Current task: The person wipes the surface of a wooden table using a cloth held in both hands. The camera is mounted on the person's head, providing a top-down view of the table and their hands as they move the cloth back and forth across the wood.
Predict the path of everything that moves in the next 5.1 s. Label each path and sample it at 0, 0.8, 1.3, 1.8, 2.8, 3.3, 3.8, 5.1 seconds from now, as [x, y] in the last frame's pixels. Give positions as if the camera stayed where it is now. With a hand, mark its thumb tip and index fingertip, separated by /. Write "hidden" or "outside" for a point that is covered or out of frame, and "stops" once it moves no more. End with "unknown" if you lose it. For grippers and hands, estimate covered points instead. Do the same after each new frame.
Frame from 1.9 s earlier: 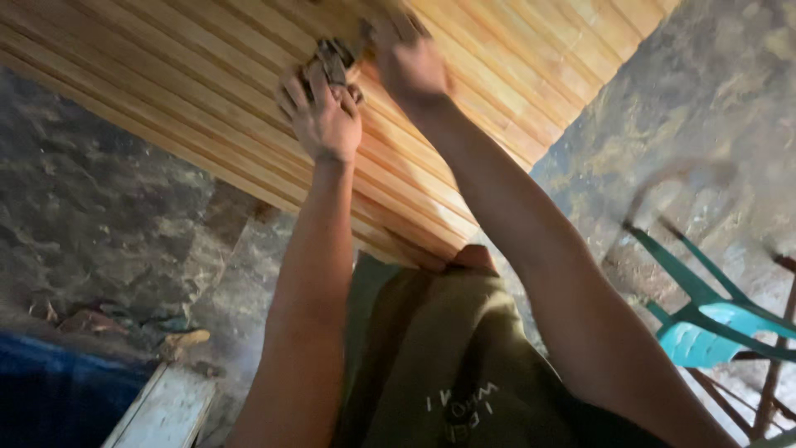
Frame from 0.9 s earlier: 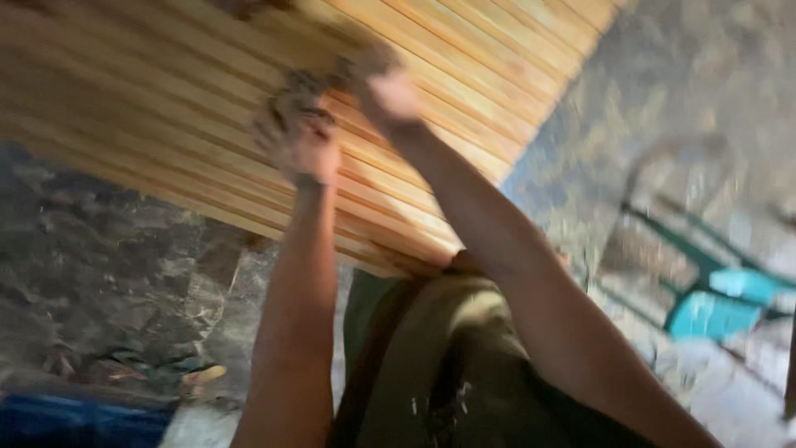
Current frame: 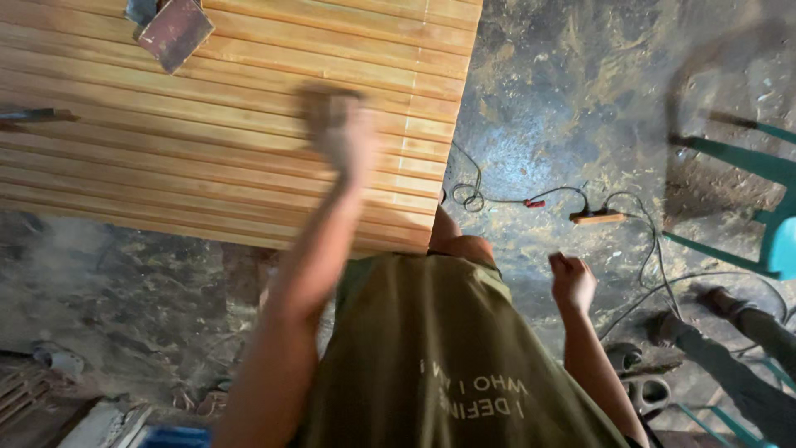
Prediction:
crumpled beige rag: [333, 109] [194, 89] [222, 111] [231, 119] [247, 113] [249, 114] [252, 113] [233, 117]
small folded sandpaper piece: [557, 260] [528, 189] [450, 96] [334, 72] hidden hidden hidden [429, 85]
left hand: [381, 114]/[375, 110] [215, 80]/[193, 70] [239, 120]/[208, 115] [256, 129]/[220, 125] [271, 128]/[236, 121] [273, 131]/[234, 120] [278, 132]/[236, 125] [252, 132]/[220, 128]
right hand: [556, 254]/[560, 263] [534, 189]/[535, 191] [459, 103]/[460, 99] [348, 80]/[332, 68] [253, 69]/[239, 58] [255, 74]/[235, 58] [271, 76]/[252, 55] [438, 102]/[433, 99]

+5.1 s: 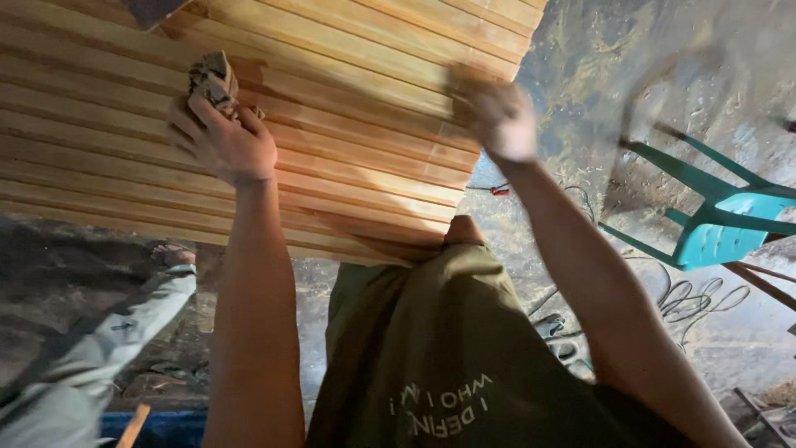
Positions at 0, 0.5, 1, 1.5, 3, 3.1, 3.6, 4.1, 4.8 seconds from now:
small folded sandpaper piece: [463, 82] [494, 111] [457, 101] [458, 100] [441, 97] [468, 98] [462, 93] [482, 103] [454, 87]
left hand: [236, 103]/[197, 94] [229, 110]/[185, 94] [225, 103]/[180, 92] [223, 103]/[183, 92] [224, 106]/[184, 94] [227, 105]/[184, 93] [239, 104]/[199, 95] [241, 101]/[201, 93] [226, 107]/[184, 94]
right hand: [469, 102]/[466, 99] [487, 112]/[485, 109] [482, 114]/[482, 110] [478, 110]/[474, 102] [463, 118]/[458, 106] [477, 119]/[470, 106] [466, 106]/[454, 93] [483, 103]/[478, 99] [480, 107]/[475, 101]

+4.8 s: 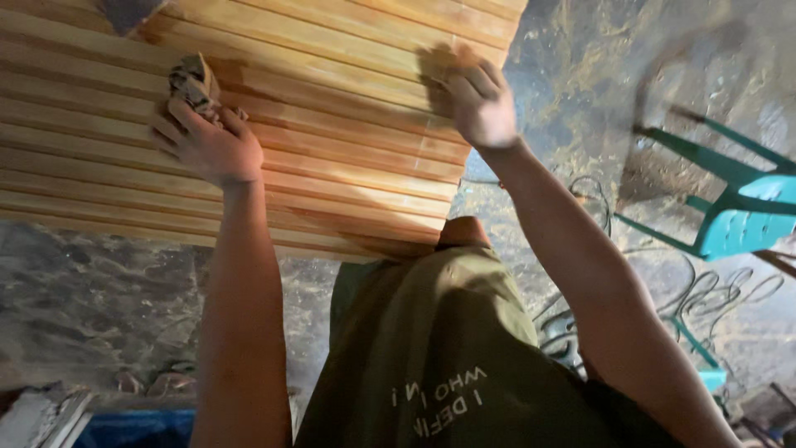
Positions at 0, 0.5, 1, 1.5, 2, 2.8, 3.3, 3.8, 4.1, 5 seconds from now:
crumpled beige rag: [195, 85] [192, 87] [191, 85] [196, 68] [491, 118] [84, 99] [228, 136] [256, 135] stops
small folded sandpaper piece: [443, 77] [428, 91] [498, 103] [543, 247] [500, 298] [488, 242] [457, 215] [466, 168] [475, 153] [469, 138]
left hand: [217, 109]/[174, 98] [216, 111]/[172, 98] [210, 112]/[177, 102] [223, 86]/[180, 63] [525, 123]/[528, 128] [111, 112]/[94, 95] [247, 147]/[220, 127] [277, 141]/[244, 129] stops
right hand: [471, 97]/[465, 90] [455, 104]/[448, 90] [516, 117]/[510, 112] [541, 238]/[543, 256] [502, 292]/[500, 304] [488, 250]/[498, 240] [455, 220]/[461, 210] [478, 163]/[477, 167] [464, 152]/[475, 157] [458, 140]/[472, 132]

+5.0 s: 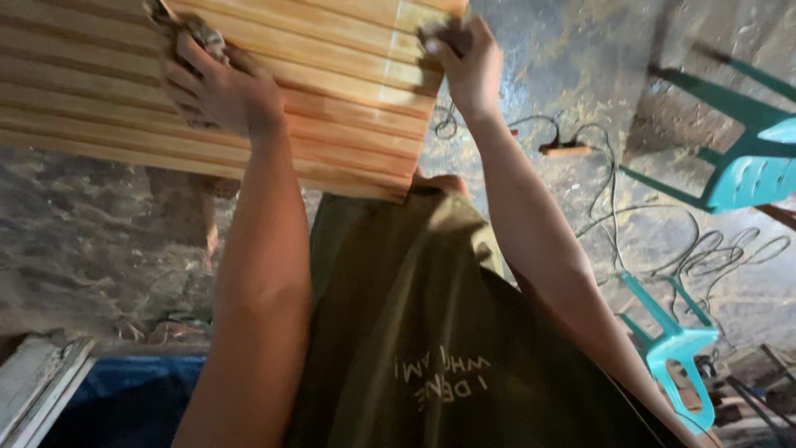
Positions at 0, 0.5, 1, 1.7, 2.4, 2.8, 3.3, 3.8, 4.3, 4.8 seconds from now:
crumpled beige rag: [197, 35] [196, 33] [196, 32] [197, 30] [308, 28] [446, 70] [305, 9] [310, 27] stops
small folded sandpaper piece: [450, 40] [463, 43] [453, 34] [461, 53] [526, 169] [492, 179] [446, 108] [434, 93] [429, 66] [419, 71]
left hand: [221, 36]/[178, 29] [226, 43]/[179, 32] [225, 37]/[182, 30] [228, 47]/[179, 31] [332, 37]/[327, 21] [437, 84]/[448, 78] [327, 29]/[327, 15] [306, 59]/[308, 30] stops
right hand: [437, 42]/[454, 33] [438, 35]/[460, 38] [439, 36]/[462, 36] [442, 41]/[463, 51] [529, 160]/[523, 157] [490, 166]/[487, 182] [452, 95]/[442, 66] [410, 108]/[446, 80] [410, 93]/[442, 65] [404, 91]/[432, 59]

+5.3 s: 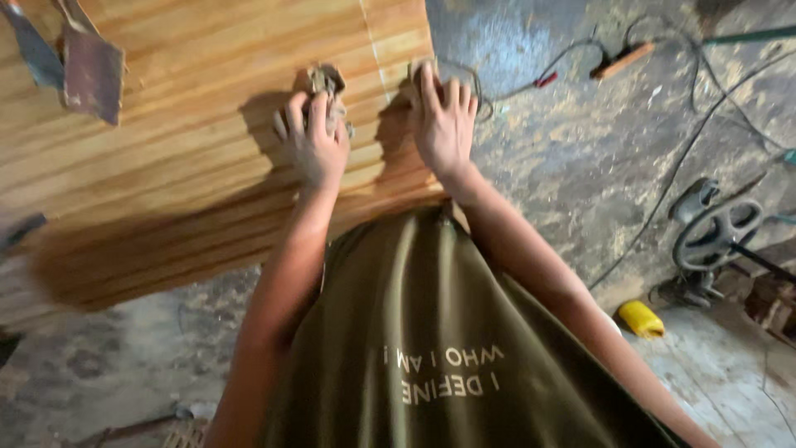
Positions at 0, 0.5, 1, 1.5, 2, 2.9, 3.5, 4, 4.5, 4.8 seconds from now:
crumpled beige rag: [326, 90] [325, 89] [327, 92] [325, 90] [324, 89] [325, 92] [356, 71] [402, 53] [312, 61] [311, 61]
small folded sandpaper piece: [419, 75] [419, 70] [424, 61] [427, 63] [423, 72] [395, 75] [450, 78] [472, 67] [419, 35] [419, 36]
left hand: [337, 113]/[325, 93] [336, 117]/[325, 95] [338, 109]/[326, 94] [336, 115]/[324, 95] [334, 113]/[324, 94] [334, 119]/[322, 95] [370, 102]/[364, 80] [416, 60]/[419, 53] [322, 90]/[308, 67] [324, 92]/[310, 68]
right hand: [419, 98]/[429, 60] [420, 93]/[432, 56] [421, 93]/[430, 57] [420, 93]/[432, 57] [422, 97]/[430, 60] [394, 109]/[403, 70] [451, 111]/[455, 75] [470, 97]/[479, 56] [414, 75]/[425, 33] [412, 74]/[425, 35]

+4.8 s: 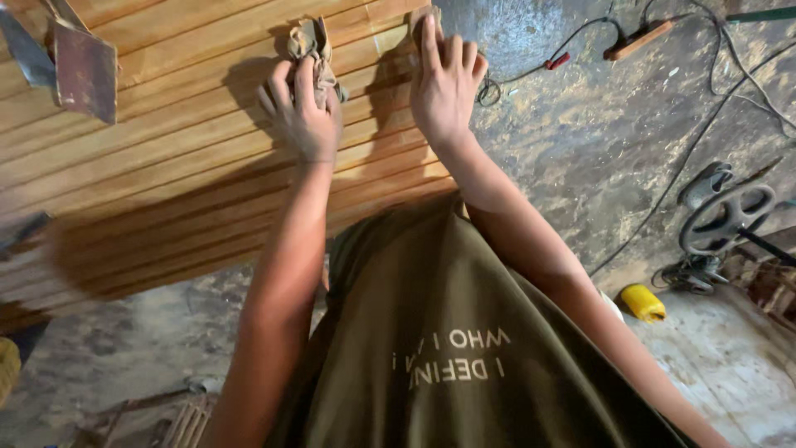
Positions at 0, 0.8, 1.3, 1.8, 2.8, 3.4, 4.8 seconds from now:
crumpled beige rag: [312, 50] [312, 51] [313, 50] [313, 50] [311, 50] [356, 22] [282, 121]
small folded sandpaper piece: [424, 22] [422, 26] [419, 39] [416, 42] [416, 27] [496, 99] [390, 68]
left hand: [326, 81]/[311, 58] [326, 79]/[311, 57] [323, 83]/[310, 59] [322, 82]/[310, 57] [323, 84]/[309, 59] [377, 63]/[369, 32] [293, 140]/[269, 123]
right hand: [417, 62]/[430, 21] [419, 63]/[430, 23] [413, 66]/[424, 25] [414, 67]/[424, 28] [414, 67]/[424, 25] [489, 120]/[497, 96] [390, 88]/[391, 52]

